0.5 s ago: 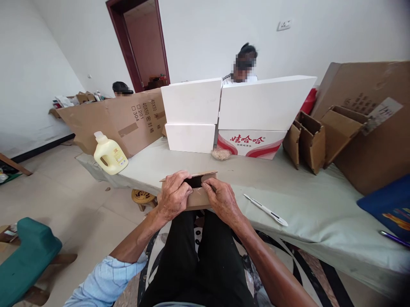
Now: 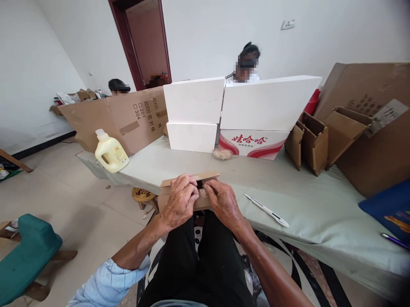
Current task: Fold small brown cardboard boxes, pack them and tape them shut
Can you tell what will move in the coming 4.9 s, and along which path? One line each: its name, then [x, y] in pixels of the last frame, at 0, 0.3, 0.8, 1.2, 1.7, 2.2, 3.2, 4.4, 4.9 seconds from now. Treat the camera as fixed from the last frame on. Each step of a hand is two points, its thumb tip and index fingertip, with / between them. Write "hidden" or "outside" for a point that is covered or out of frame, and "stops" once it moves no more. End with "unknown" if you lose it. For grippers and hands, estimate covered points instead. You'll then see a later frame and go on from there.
small brown cardboard box: [193, 193] [192, 194] [187, 199] [183, 209] [187, 218] [191, 219] [192, 217] [209, 220] [208, 219]
strip of used packing tape: hidden hidden [179, 178] [173, 185] [187, 209] [191, 211] [191, 211] [215, 151] hidden
left hand: [194, 192]/[197, 197] [201, 187]/[200, 193] [171, 181]/[172, 186] [166, 190]/[167, 195] [183, 204]/[183, 209] [187, 206]/[187, 211] [190, 213]/[191, 222] [212, 154]/[211, 158] [226, 157]/[224, 158]
right hand: [206, 185]/[207, 195] [204, 185]/[208, 198] [202, 188]/[204, 205] [200, 198]/[201, 216] [207, 203]/[206, 221] [209, 205]/[208, 223] [205, 207]/[202, 223] [234, 220]/[230, 237] unknown

